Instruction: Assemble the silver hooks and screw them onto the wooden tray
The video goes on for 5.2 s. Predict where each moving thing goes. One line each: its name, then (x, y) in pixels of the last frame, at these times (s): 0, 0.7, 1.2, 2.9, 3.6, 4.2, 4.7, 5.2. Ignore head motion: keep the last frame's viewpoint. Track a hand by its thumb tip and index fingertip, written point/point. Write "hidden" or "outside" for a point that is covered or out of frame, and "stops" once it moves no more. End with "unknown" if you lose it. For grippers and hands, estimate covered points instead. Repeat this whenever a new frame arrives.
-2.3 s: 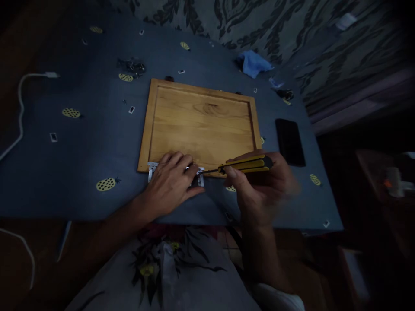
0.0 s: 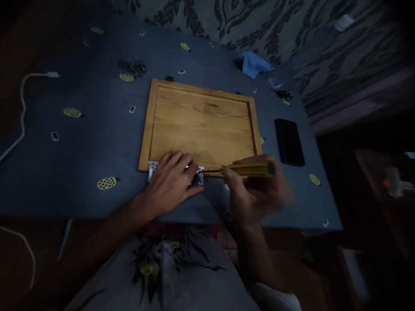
yellow and black screwdriver: (239, 169) (245, 169) (241, 170) hidden (241, 173) (239, 170) (255, 173) (247, 170)
right hand: (222, 164)/(234, 168) (233, 163)/(235, 166) (228, 171)/(229, 158) unknown

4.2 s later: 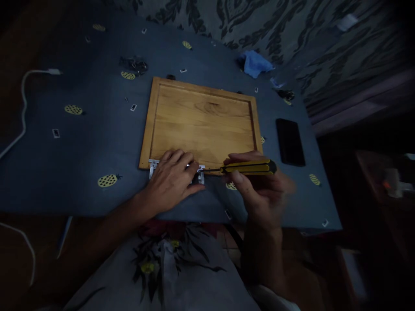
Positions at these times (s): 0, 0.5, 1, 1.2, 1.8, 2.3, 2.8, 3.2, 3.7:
yellow and black screwdriver: (240, 168) (256, 172) (248, 169) (245, 167) (240, 167) (239, 169) (256, 170) (244, 170) (241, 172)
right hand: (226, 170)/(228, 160) (241, 163)/(244, 166) unknown

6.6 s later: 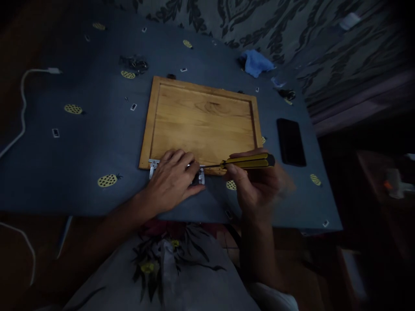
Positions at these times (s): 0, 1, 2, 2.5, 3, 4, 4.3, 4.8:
yellow and black screwdriver: (238, 163) (243, 166) (237, 161) (241, 166) (245, 170) (239, 168) (237, 167) (244, 167)
right hand: (223, 161)/(226, 161) (232, 164)/(232, 163) (227, 163)/(225, 161) unknown

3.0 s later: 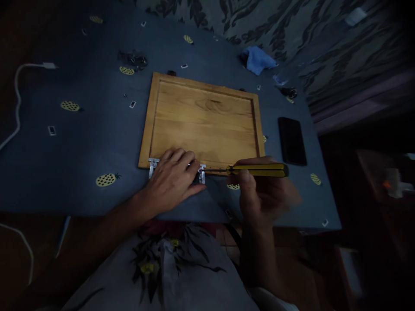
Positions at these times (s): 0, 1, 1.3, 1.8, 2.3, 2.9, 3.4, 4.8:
yellow and black screwdriver: (246, 170) (241, 168) (240, 167) (247, 167) (249, 166) (241, 164) (238, 160) (247, 169)
right hand: (237, 170)/(234, 167) (226, 167)/(228, 167) (227, 168)/(226, 165) (236, 168)/(235, 163) (239, 165)/(235, 163) (232, 164)/(229, 161) (227, 160)/(226, 159) (239, 168)/(235, 166)

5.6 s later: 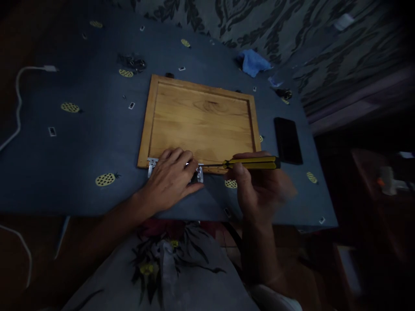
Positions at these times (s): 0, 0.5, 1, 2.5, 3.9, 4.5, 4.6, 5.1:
yellow and black screwdriver: (241, 163) (236, 161) (243, 158) hidden (236, 170) (255, 172) (275, 172) (226, 129)

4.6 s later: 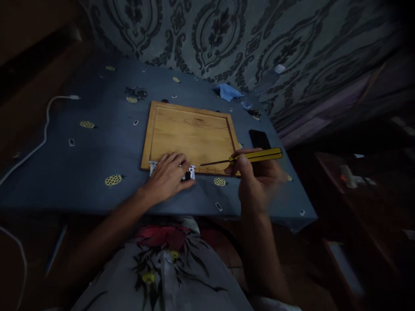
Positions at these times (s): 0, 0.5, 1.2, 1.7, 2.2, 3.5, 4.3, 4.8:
yellow and black screwdriver: (241, 159) (211, 137) (198, 139) stops
left hand: (193, 180)/(188, 170) (193, 179)/(191, 168) (193, 179)/(191, 167) (198, 181)/(194, 159) (166, 151)/(164, 146) unknown
right hand: (234, 155)/(233, 155) (203, 130)/(206, 137) (203, 163)/(197, 160) (202, 169)/(194, 167) (202, 169)/(193, 168) (213, 146)/(205, 144) stops

